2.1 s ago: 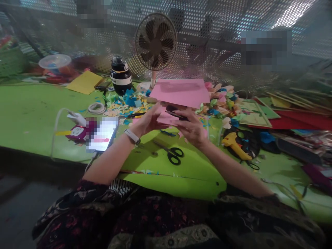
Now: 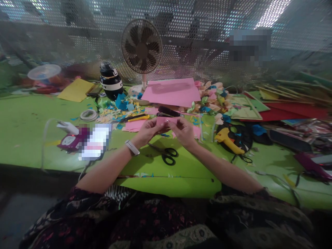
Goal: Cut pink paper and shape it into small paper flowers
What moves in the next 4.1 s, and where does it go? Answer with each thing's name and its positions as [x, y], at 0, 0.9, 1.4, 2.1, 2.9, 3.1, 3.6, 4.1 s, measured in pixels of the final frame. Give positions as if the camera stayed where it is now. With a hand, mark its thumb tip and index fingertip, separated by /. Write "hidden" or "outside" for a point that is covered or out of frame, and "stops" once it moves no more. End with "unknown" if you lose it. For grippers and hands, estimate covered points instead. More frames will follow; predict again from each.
left hand: [167, 124]/[167, 123] [167, 124]/[164, 111] [166, 123]/[163, 108] [167, 123]/[161, 113] [168, 127]/[162, 115] [168, 127]/[161, 115] [162, 123]/[156, 112] [164, 119]/[161, 121]

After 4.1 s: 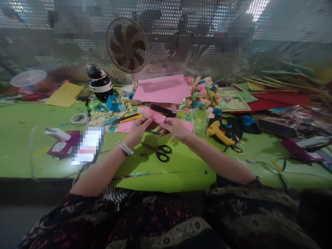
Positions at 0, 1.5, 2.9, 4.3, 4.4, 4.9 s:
small folded pink paper: [157, 117] [158, 125] [161, 124] [160, 129] [161, 129] [163, 128]
left hand: [155, 116]/[152, 120] [160, 128]/[161, 127] [160, 126]/[160, 129] [161, 127]/[161, 133] [161, 127]/[161, 134] [161, 126]/[163, 130]
right hand: [157, 125]/[159, 128] [159, 123]/[161, 125] [162, 117]/[166, 118] [159, 125]/[164, 133] [159, 125]/[164, 130] [165, 124]/[163, 125]

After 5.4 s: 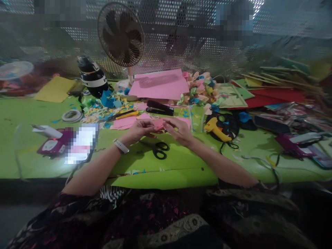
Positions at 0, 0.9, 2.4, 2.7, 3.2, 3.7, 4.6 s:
black-handled scissors: [156, 147] [156, 147] [171, 125] [172, 120] [166, 125] stops
small folded pink paper: [159, 124] [159, 124] [145, 111] [145, 110] [150, 115] stops
left hand: [159, 128]/[156, 128] [160, 125]/[157, 126] [149, 111]/[145, 115] [148, 110]/[145, 113] [154, 116]/[152, 118] [155, 119]/[151, 123] [155, 116]/[153, 119]
right hand: [163, 125]/[158, 122] [162, 130]/[162, 127] [176, 131]/[179, 127] [172, 128]/[177, 124] [166, 133]/[171, 129] [164, 131]/[170, 128] [162, 133]/[167, 131]

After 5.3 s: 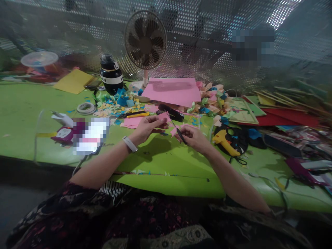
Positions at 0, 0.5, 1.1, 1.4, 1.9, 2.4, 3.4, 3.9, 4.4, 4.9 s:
black-handled scissors: [177, 131] [177, 131] [177, 132] [177, 132] [177, 131] [178, 130] [167, 145] [168, 147] [159, 147] [159, 147]
small folded pink paper: [164, 119] [164, 117] [166, 120] [165, 121] [164, 121] [163, 121] [158, 120] [165, 123] [164, 118] [168, 129]
left hand: [167, 119]/[164, 122] [165, 116]/[163, 119] [166, 116]/[163, 120] [167, 119]/[164, 121] [166, 117]/[162, 121] [165, 117]/[161, 120] [161, 113]/[158, 109] [169, 124]/[165, 115] [166, 120]/[159, 117] [169, 131]/[167, 125]
right hand: [172, 136]/[178, 136] [173, 137]/[179, 138] [173, 137]/[179, 138] [173, 136]/[178, 138] [172, 137]/[178, 139] [175, 135]/[179, 138] [167, 151]/[167, 146] [170, 155]/[167, 146] [166, 143]/[166, 142] [168, 134]/[171, 138]

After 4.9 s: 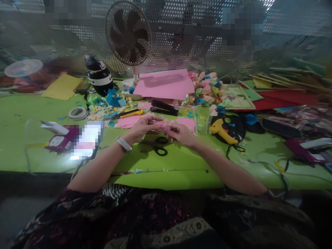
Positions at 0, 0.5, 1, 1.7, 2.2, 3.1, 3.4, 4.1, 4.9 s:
black-handled scissors: [157, 144] [157, 144] [157, 144] [157, 144] [157, 144] [157, 144] [156, 144] [161, 146] [181, 111]
small folded pink paper: [162, 125] [151, 119] [152, 121] [149, 120] [150, 118] [136, 124] [136, 124] [136, 124] hidden
pink paper rectangle: [127, 122] [127, 122] [127, 122] [127, 122] [127, 122] [139, 107] [138, 105] [140, 106] [158, 120]
pink paper offcut: hidden [159, 134] [160, 133] [161, 135] [161, 135] [158, 125] stops
left hand: [163, 127]/[161, 121] [149, 124]/[149, 122] [150, 126]/[150, 123] [146, 117]/[145, 110] [152, 116]/[151, 115] [141, 102]/[137, 106] [147, 107]/[141, 104] [149, 107]/[146, 107] [165, 122]/[162, 121]
right hand: [162, 130]/[166, 134] [163, 132]/[164, 135] [166, 128]/[166, 129] [152, 124]/[153, 120] [150, 115]/[151, 109] [160, 121]/[156, 119] [164, 149]/[163, 145] [169, 151]/[168, 149] [170, 115]/[183, 100]

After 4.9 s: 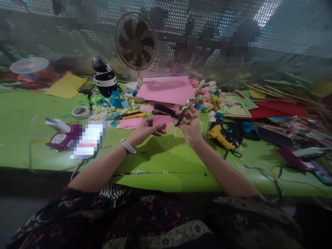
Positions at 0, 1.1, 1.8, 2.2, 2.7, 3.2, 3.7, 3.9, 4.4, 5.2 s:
black-handled scissors: [183, 115] [168, 130] [169, 129] [169, 128] [169, 127] [169, 127] [168, 127] [168, 127] [167, 128] [167, 130]
pink paper rectangle: [162, 122] [150, 110] [153, 111] [153, 112] [153, 112] [152, 112] [152, 111] [152, 111] [150, 113] [150, 114]
left hand: [168, 125]/[164, 124] [157, 113]/[154, 111] [159, 115]/[156, 113] [159, 115]/[156, 113] [159, 115]/[156, 112] [159, 115]/[157, 112] [160, 114]/[157, 113] [160, 115]/[157, 113] [156, 111]/[153, 112] [157, 112]/[154, 113]
right hand: [172, 118]/[185, 105] [160, 134]/[162, 131] [161, 132]/[162, 129] [161, 132]/[162, 129] [161, 132]/[162, 128] [161, 132]/[163, 129] [161, 131]/[163, 133] [161, 131]/[164, 133] [160, 133]/[163, 134] [160, 134]/[162, 135]

